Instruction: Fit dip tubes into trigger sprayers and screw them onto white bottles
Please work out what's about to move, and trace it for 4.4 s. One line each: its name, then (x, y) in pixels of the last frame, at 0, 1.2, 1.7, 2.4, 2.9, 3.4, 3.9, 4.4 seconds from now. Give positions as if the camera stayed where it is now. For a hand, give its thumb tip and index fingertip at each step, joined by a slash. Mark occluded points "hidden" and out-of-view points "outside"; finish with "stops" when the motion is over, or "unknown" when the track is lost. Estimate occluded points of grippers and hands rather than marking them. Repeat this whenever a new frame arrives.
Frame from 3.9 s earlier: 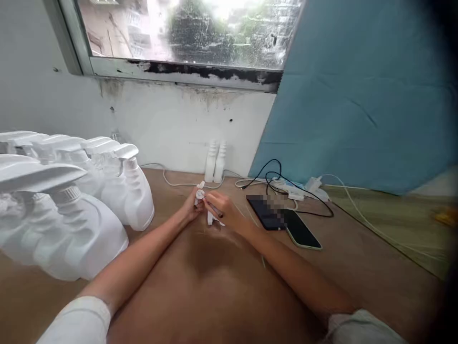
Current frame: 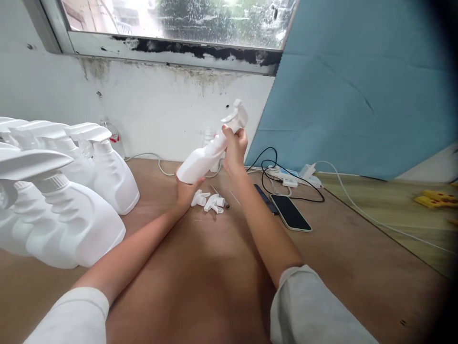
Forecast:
white plastic bottle: (200, 162) hidden (182, 146) (197, 150) (199, 149) stops
white trigger sprayer: (237, 117) (282, 85) outside (457, 68) (438, 63) (230, 144) (207, 164) (195, 176)
thin translucent dip tube: hidden (250, 118) (331, 121) (319, 131) (309, 133) (263, 198) (243, 198) (264, 230)
right hand: (226, 124)/(227, 126) (279, 101)/(262, 97) outside/(457, 65) (449, 88)/(430, 73) (418, 83)/(398, 66) (233, 145)/(241, 155) (216, 167)/(221, 178) (213, 187)/(213, 185)

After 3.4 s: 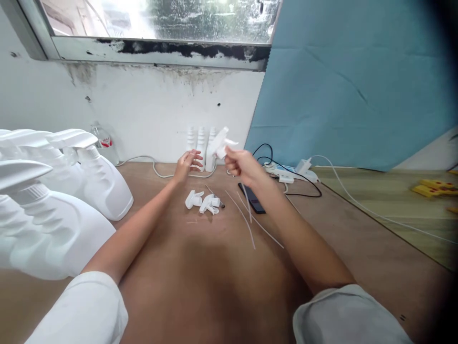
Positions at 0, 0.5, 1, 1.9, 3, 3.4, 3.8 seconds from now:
small screwdriver: (218, 201) (218, 201) (212, 192) (209, 178) (210, 182) (215, 177) (221, 177)
white trigger sprayer: (220, 144) (199, 165) (188, 177) (187, 180) (186, 182) (189, 183) (195, 179)
thin translucent dip tube: (247, 201) (231, 200) (245, 222) stops
left hand: (196, 152)/(200, 156) (199, 162)/(199, 168) (190, 174)/(190, 179) (191, 173)/(193, 181) (192, 174)/(188, 184) (196, 176)/(192, 183) (203, 179)/(199, 177)
right hand: (223, 145)/(231, 155) (208, 168)/(214, 179) (208, 188)/(208, 186) (198, 179)/(198, 181) (195, 181)/(199, 185) (199, 179)/(203, 183) (209, 186)/(215, 188)

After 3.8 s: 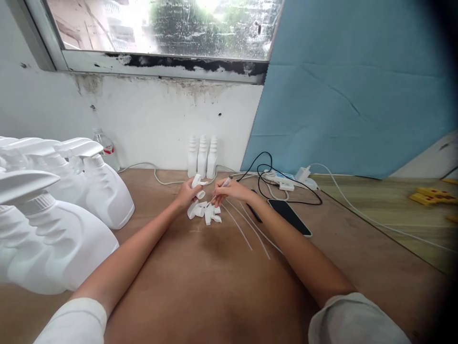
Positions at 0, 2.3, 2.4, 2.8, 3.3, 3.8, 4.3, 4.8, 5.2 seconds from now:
small screwdriver: (224, 185) (230, 209) stops
white trigger sprayer: (198, 186) (186, 208) stops
white plastic bottle: (74, 248) (74, 248) (74, 248) (79, 245) (204, 169) (206, 168) (211, 180) (209, 176) (199, 182)
white trigger sprayer: (26, 185) (26, 185) (26, 185) (47, 186) (222, 109) (225, 114) (233, 107) (227, 113) (328, 69)
left hand: (205, 186)/(201, 185) (186, 186)/(184, 185) (186, 186)/(184, 186) unknown
right hand: (212, 194)/(217, 196) (64, 230)/(73, 197) (50, 235)/(69, 195) (43, 239)/(69, 197) (206, 135)/(213, 132) (219, 124)/(222, 129) (238, 116)/(219, 124) (222, 126)/(221, 122) (319, 96)/(313, 88)

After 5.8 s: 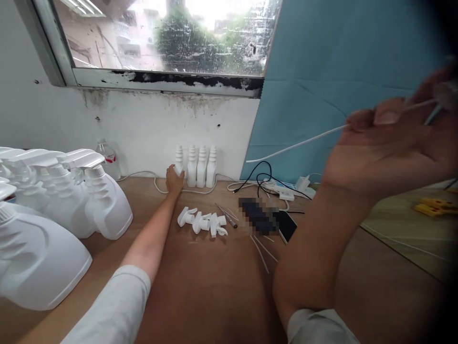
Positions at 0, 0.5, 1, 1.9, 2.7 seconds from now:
white trigger sprayer: (445, 96) (314, 80) (204, 154) (175, 197) (175, 205)
thin translucent dip tube: (322, 136) (243, 161) (225, 210) (245, 228) (235, 225)
left hand: (183, 171)/(175, 164) (186, 168)/(178, 166) (178, 171)/(178, 174) (175, 186)/(179, 190) (177, 198)/(180, 195)
right hand: (457, 127)/outside (303, 103)/(287, 101) (210, 155)/(213, 169) (216, 193)/(219, 193) (215, 205)/(216, 202)

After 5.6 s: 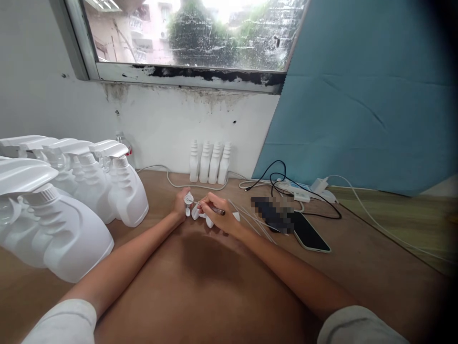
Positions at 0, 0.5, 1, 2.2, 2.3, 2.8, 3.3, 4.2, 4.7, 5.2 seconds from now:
small screwdriver: (214, 208) (212, 207) hidden (217, 201) (217, 200) (216, 205) (225, 205) (230, 192) (238, 210) (245, 224)

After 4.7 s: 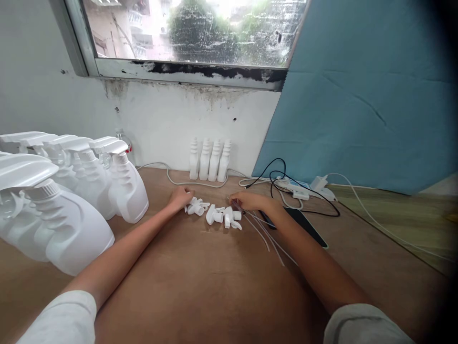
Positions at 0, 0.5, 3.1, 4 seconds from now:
small screwdriver: (237, 207) (243, 220) hidden hidden
white trigger sprayer: (192, 204) (190, 207) (187, 214) (187, 214)
white bottle with trigger sprayer: (75, 229) (75, 229) (223, 178) (221, 183)
right hand: (241, 208)/(232, 209) (246, 211)/(238, 216) (227, 139)/(230, 139) (238, 141)/(232, 142)

